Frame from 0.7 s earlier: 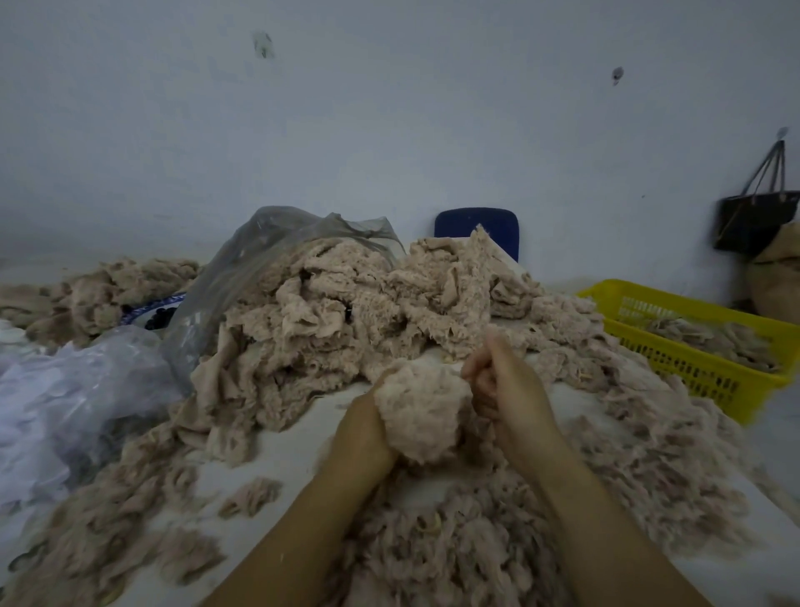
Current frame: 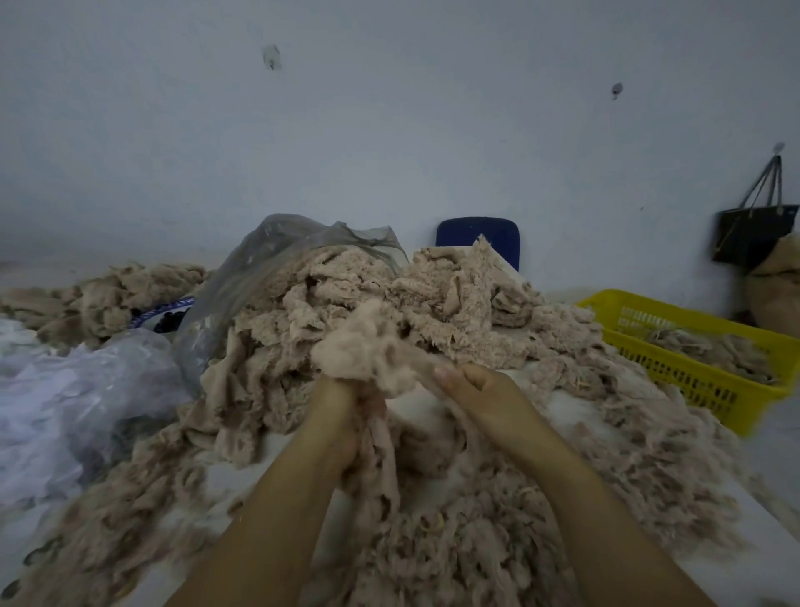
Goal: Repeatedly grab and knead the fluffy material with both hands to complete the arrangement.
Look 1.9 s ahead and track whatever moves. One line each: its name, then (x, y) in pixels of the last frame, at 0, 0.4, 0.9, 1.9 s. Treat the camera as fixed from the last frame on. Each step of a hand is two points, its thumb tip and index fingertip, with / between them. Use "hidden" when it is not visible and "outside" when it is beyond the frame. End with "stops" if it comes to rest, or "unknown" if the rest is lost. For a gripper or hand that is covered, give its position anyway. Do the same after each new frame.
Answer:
beige fluffy fabric piece: (372, 369) (377, 391) (408, 360) (561, 381)
left hand: (360, 357)/(364, 365) (323, 286)/(315, 307) (350, 269)/(349, 281) (497, 377)/(507, 392)
right hand: (437, 363)/(458, 403) (472, 359)/(504, 402) (380, 383)/(381, 366) (602, 314)/(567, 325)

